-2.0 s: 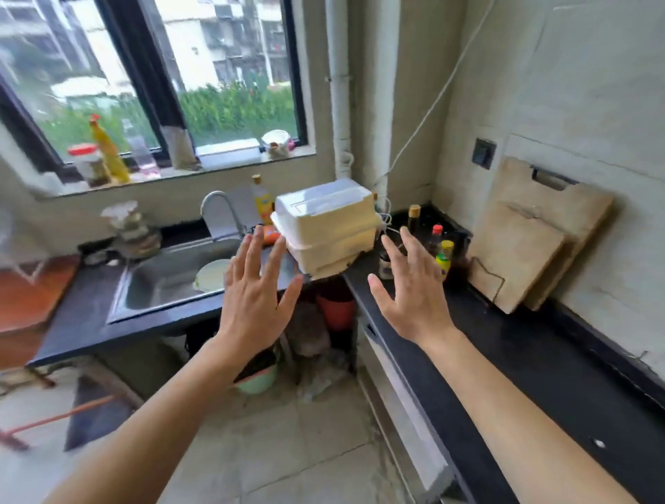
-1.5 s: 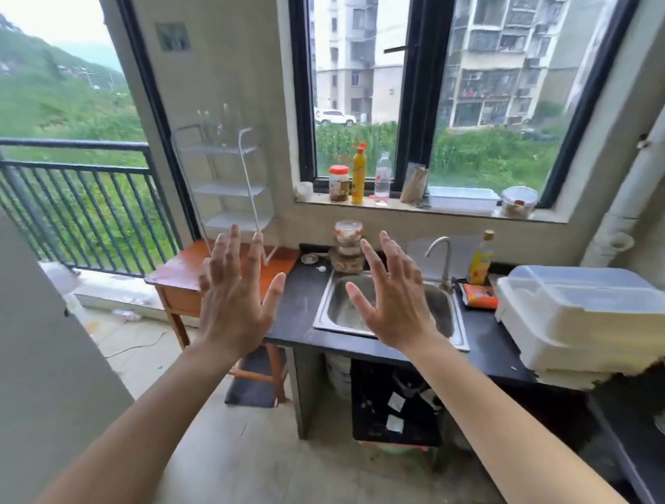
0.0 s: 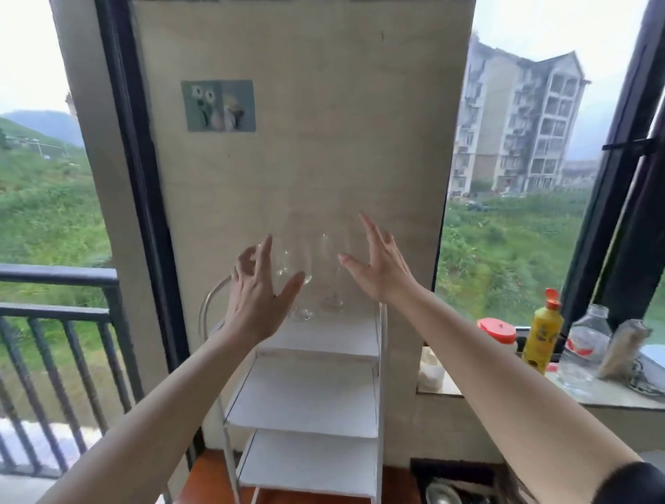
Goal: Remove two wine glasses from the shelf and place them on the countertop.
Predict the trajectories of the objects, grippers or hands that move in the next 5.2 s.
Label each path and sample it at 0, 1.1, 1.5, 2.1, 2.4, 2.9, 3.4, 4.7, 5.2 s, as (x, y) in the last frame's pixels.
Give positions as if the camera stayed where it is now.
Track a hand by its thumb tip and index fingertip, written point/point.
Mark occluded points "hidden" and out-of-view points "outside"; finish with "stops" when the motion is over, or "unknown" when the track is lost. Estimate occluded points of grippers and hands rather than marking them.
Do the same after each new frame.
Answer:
small clear wine glass: (298, 279) (301, 227) (573, 352) hidden hidden hidden hidden hidden hidden
wide clear wine glass: (334, 268) (423, 215) outside hidden hidden hidden hidden hidden hidden
left hand: (301, 273)/(267, 236) (316, 213)/(282, 201) (614, 356)/(528, 296) unknown
right hand: (340, 254)/(361, 210) (408, 208)/(438, 174) outside unknown

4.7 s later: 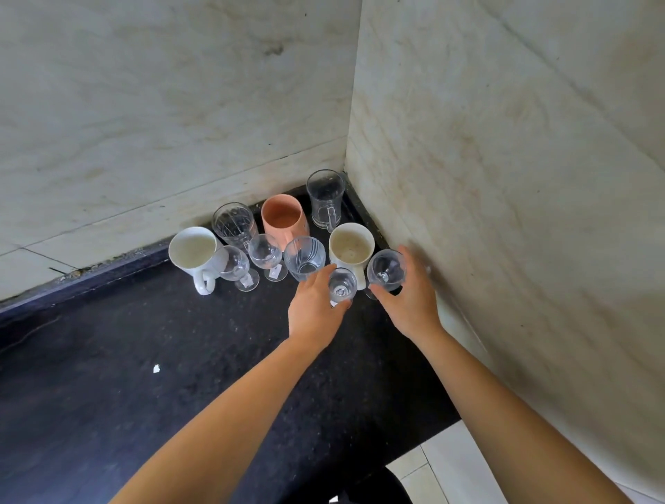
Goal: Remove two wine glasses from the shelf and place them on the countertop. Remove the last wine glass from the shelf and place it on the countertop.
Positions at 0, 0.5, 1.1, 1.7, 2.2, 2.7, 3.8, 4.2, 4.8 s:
wide clear wine glass: (384, 272) (379, 286) stops
left hand: (350, 297)/(334, 266) (253, 241)/(234, 200) unknown
right hand: (369, 284)/(389, 251) (359, 227)/(376, 178) unknown

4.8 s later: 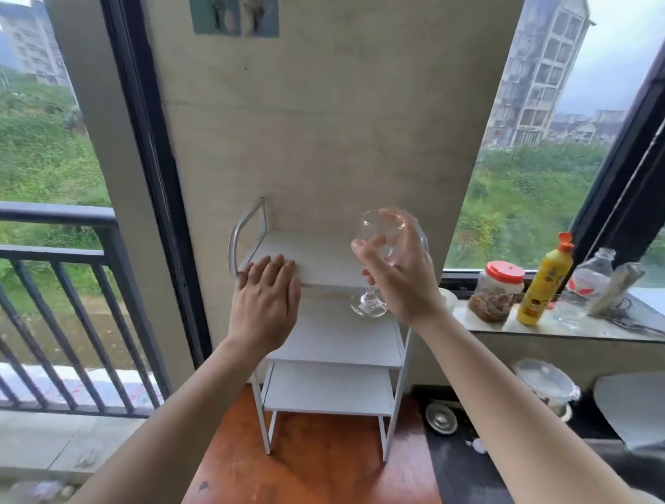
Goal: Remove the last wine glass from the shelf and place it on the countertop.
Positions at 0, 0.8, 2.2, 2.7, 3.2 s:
left hand: (292, 279)/(287, 269) outside unknown

